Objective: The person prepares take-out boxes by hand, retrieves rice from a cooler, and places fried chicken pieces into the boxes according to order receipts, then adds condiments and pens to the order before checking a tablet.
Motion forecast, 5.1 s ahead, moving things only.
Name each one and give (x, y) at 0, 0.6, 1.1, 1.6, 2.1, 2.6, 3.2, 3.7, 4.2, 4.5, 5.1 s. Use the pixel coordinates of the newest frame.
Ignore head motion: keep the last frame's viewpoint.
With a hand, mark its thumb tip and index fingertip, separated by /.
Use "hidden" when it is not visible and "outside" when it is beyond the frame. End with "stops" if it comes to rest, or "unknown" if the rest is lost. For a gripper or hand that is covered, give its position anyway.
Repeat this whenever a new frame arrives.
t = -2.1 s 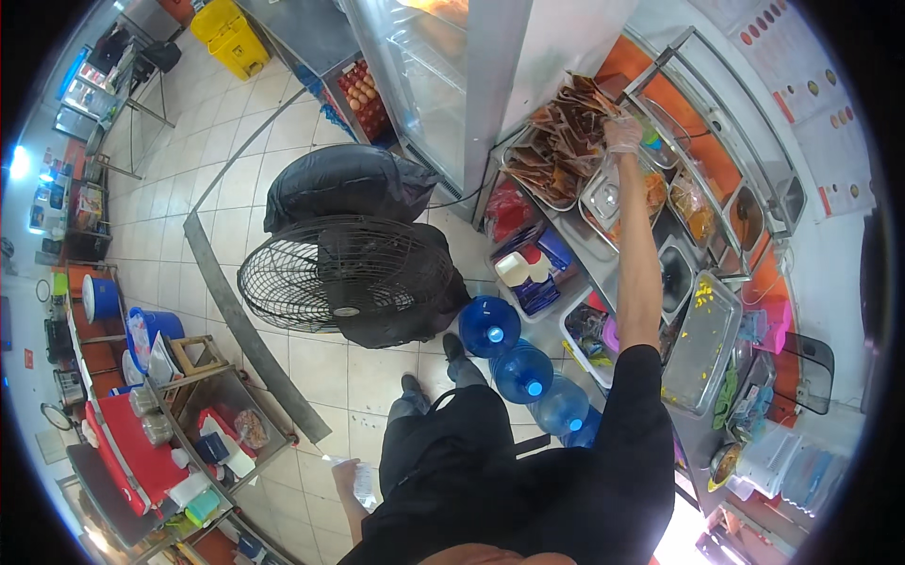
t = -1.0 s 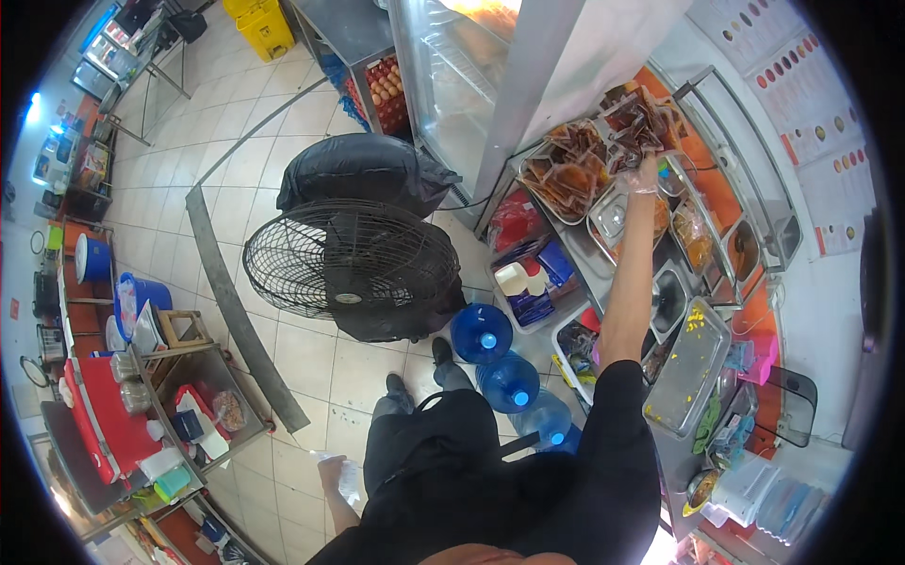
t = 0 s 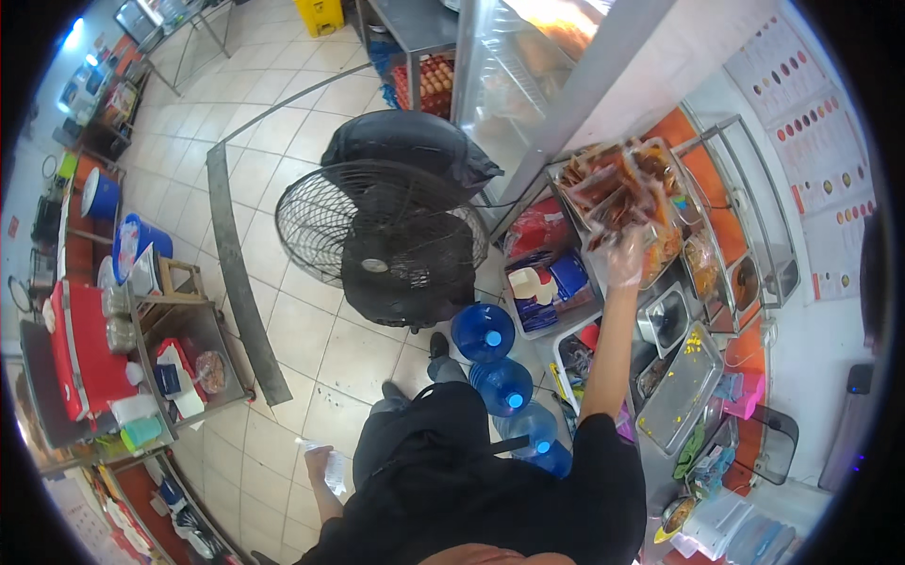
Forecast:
bunch of brown sauce sachets: (632, 215) (226, 447) (169, 512) (161, 561) (144, 564) outside hidden hidden hidden hidden hidden
white order receipt: (334, 470) (335, 518) (354, 543) outside outside outside outside outside outside outside outside
white order receipt: (324, 458) (308, 522) (333, 553) outside outside outside outside outside outside outside outside
left hand: (326, 451)/(330, 445) (316, 522)/(316, 517) (334, 547)/(337, 546) (306, 541)/(310, 540) outside outside outside outside outside outside outside
right hand: (655, 221)/(637, 204) (230, 450)/(226, 445) (165, 509)/(169, 509) (158, 558)/(163, 561) (141, 562)/(145, 562) outside unknown

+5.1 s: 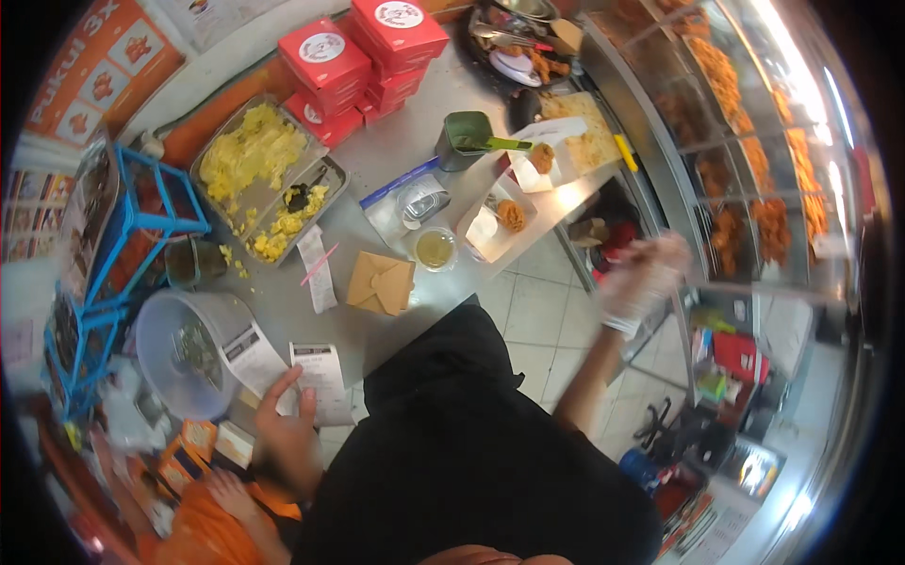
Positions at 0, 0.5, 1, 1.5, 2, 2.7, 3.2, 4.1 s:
white order receipt: (320, 381) (475, 248) (512, 208) (492, 189) (498, 235) stops
white order receipt: (259, 366) (447, 256) (488, 207) (480, 205) (537, 243) (363, 340) (241, 378) (233, 384)
left hand: (305, 392)/(295, 371) (495, 277)/(467, 238) (525, 219)/(506, 185) (507, 219)/(503, 208) (550, 246)/(490, 194) (398, 349)/(312, 323) (271, 385)/(219, 377) (258, 390)/(208, 378)
right hand: (663, 237)/(666, 235) (534, 216)/(530, 211) (556, 187)/(548, 185) (566, 190)/(551, 193) (558, 180)/(544, 184) (397, 147)/(388, 144) (304, 197)/(309, 180) (288, 224)/(289, 200)

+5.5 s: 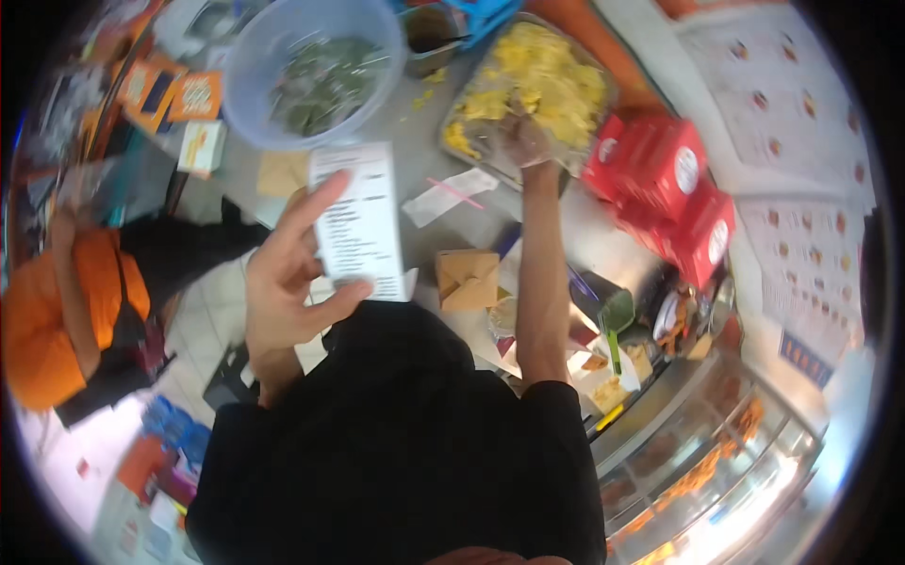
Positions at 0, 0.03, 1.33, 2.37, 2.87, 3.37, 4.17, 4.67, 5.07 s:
white order receipt: (358, 223) (358, 221) (505, 274) (251, 278) (327, 246) (439, 264) (401, 258) (261, 256) (273, 239)
black serving spoon: (516, 110) (521, 108) (599, 409) (493, 126) stops
green sauce sachet: hidden hidden hidden (323, 79) (400, 56) (633, 383) hidden hidden hidden
left hand: (367, 287)/(345, 177) (367, 286)/(347, 178) (494, 325)/(518, 232) (271, 316)/(219, 247) (330, 299)/(297, 197) (433, 311)/(441, 216) (396, 304)/(396, 223) (273, 279)/(246, 224) (277, 266)/(253, 213)
right hand: (507, 106)/(500, 114) (518, 106)/(511, 117) (595, 391)/(603, 396) (313, 78)/(321, 68) (410, 23)/(412, 31) (611, 360)/(609, 341) (655, 294)/(640, 276) outside outside

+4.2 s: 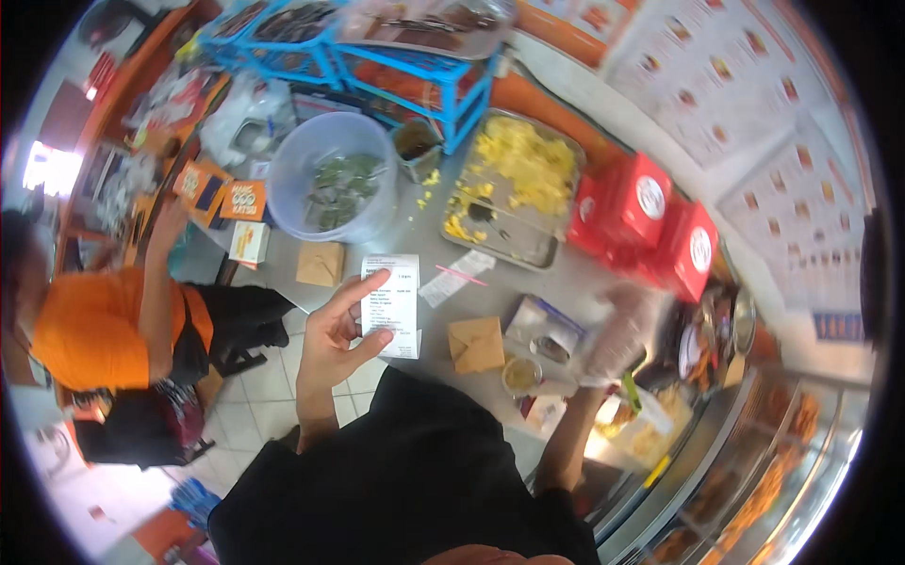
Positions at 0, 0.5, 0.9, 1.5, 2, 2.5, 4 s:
white order receipt: (390, 305) (286, 310) (296, 301) (290, 315) (312, 295) (454, 304) (636, 418)
orange-red sauce sachet: hidden hidden hidden (410, 98) (401, 90) (649, 476) (649, 433)
left hand: (389, 338)/(380, 276) (303, 332)/(283, 292) (306, 325)/(288, 287) (304, 336)/(284, 297) (316, 318)/(298, 278) (430, 321)/(443, 277) (645, 481)/(670, 462)
right hand: (627, 301)/(611, 293) (405, 82)/(413, 75) (410, 74)/(416, 69) (409, 86)/(414, 79) (405, 97)/(402, 88) (643, 481)/(642, 476) (661, 441)/(658, 437)

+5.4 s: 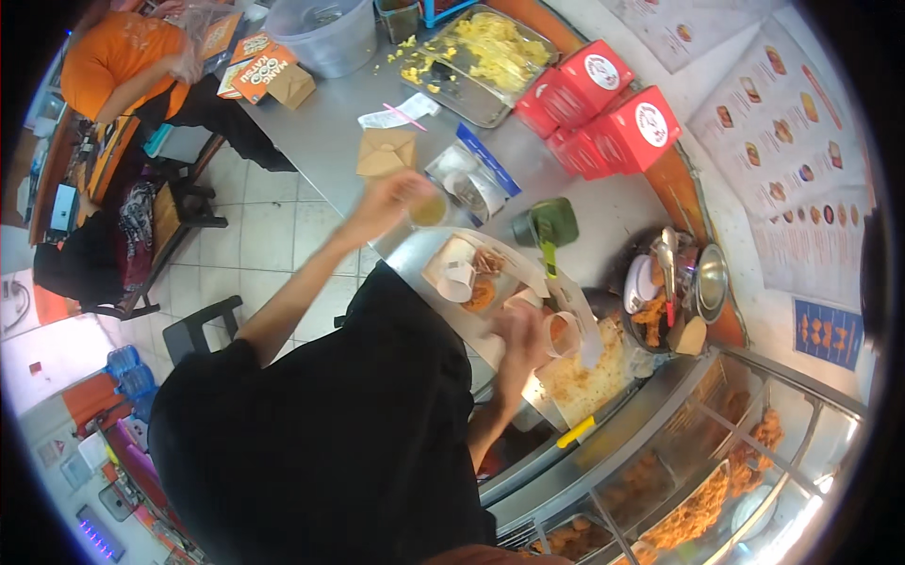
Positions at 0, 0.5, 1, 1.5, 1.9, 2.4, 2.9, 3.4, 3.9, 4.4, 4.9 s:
white order receipt: (399, 113) (399, 113) (399, 113) (399, 113) (399, 113) (358, 131) (256, 65) (245, 54) stops
white order receipt: (467, 188) (467, 188) (467, 188) (467, 188) (467, 188) (467, 188) (467, 188) (415, 109) (371, 129) (370, 137) (359, 138)
pink pen: (404, 117) (404, 117) (404, 117) (404, 117) (394, 123) (422, 142) (480, 180) (416, 135) (363, 160) (377, 176) (356, 161)
stack of brown paper take-out boxes: (386, 154) (402, 173) (307, 126) (297, 127) (286, 108) stops
left hand: (425, 197)/(427, 194) (371, 153)/(392, 185) (282, 118)/(301, 131) (269, 111)/(274, 115) (359, 114)/(360, 99) (331, 128)/(339, 116) (258, 62)/(255, 55) (248, 46)/(254, 50) (358, 140)/(370, 110) (350, 162)/(357, 136) (354, 175)/(367, 140)
right hand: (517, 312)/(510, 305) (395, 164)/(422, 167) (304, 129)/(327, 133) (408, 139)/(414, 129) (401, 138)/(408, 134) (414, 153)/(418, 157) (478, 184)/(478, 191) (404, 136)/(404, 137) (358, 160)/(359, 166) (394, 178)/(380, 180) (357, 159)/(365, 161)

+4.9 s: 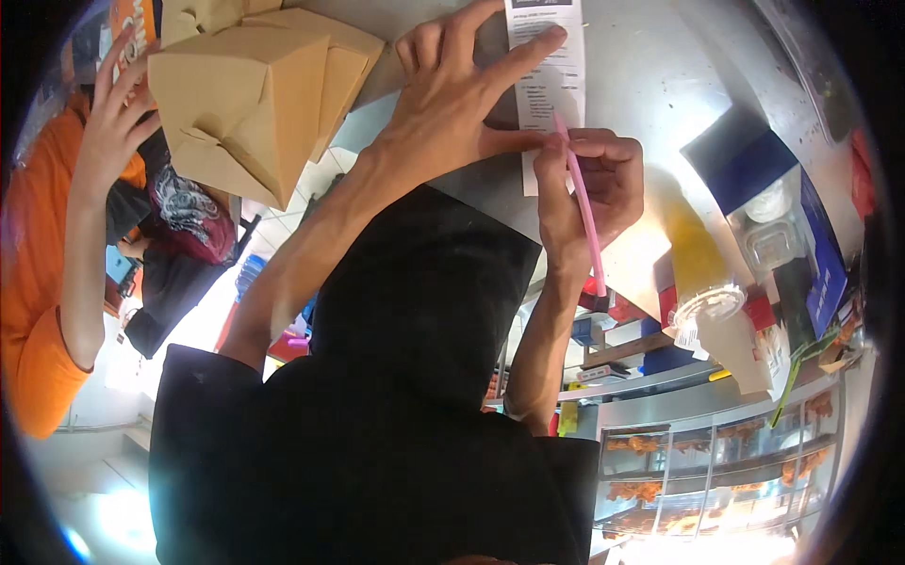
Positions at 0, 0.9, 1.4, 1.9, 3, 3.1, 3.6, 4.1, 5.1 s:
pink pen: (581, 205) (566, 184) (589, 188) (432, 3) stops
blue take-out box: (771, 226) (771, 226) (771, 226) (771, 226) (581, 167) (580, 170) (562, 213) (576, 195) (560, 197)
left hand: (541, 152)/(547, 45) (557, 157)/(537, 28) (548, 143)/(550, 31) (537, 106)/(514, 9) (520, 204)/(555, 182) (517, 214)/(556, 187) (465, 255)/(530, 211) (512, 178)/(512, 111) (533, 157)/(544, 103)
right hand: (555, 138)/(578, 144) (545, 134)/(563, 149) (569, 122)/(583, 140) (692, 172)/(732, 191) (561, 254)/(577, 239) (560, 258)/(573, 240) (562, 300)/(608, 284) (594, 277)/(621, 258) (544, 305)/(571, 220)

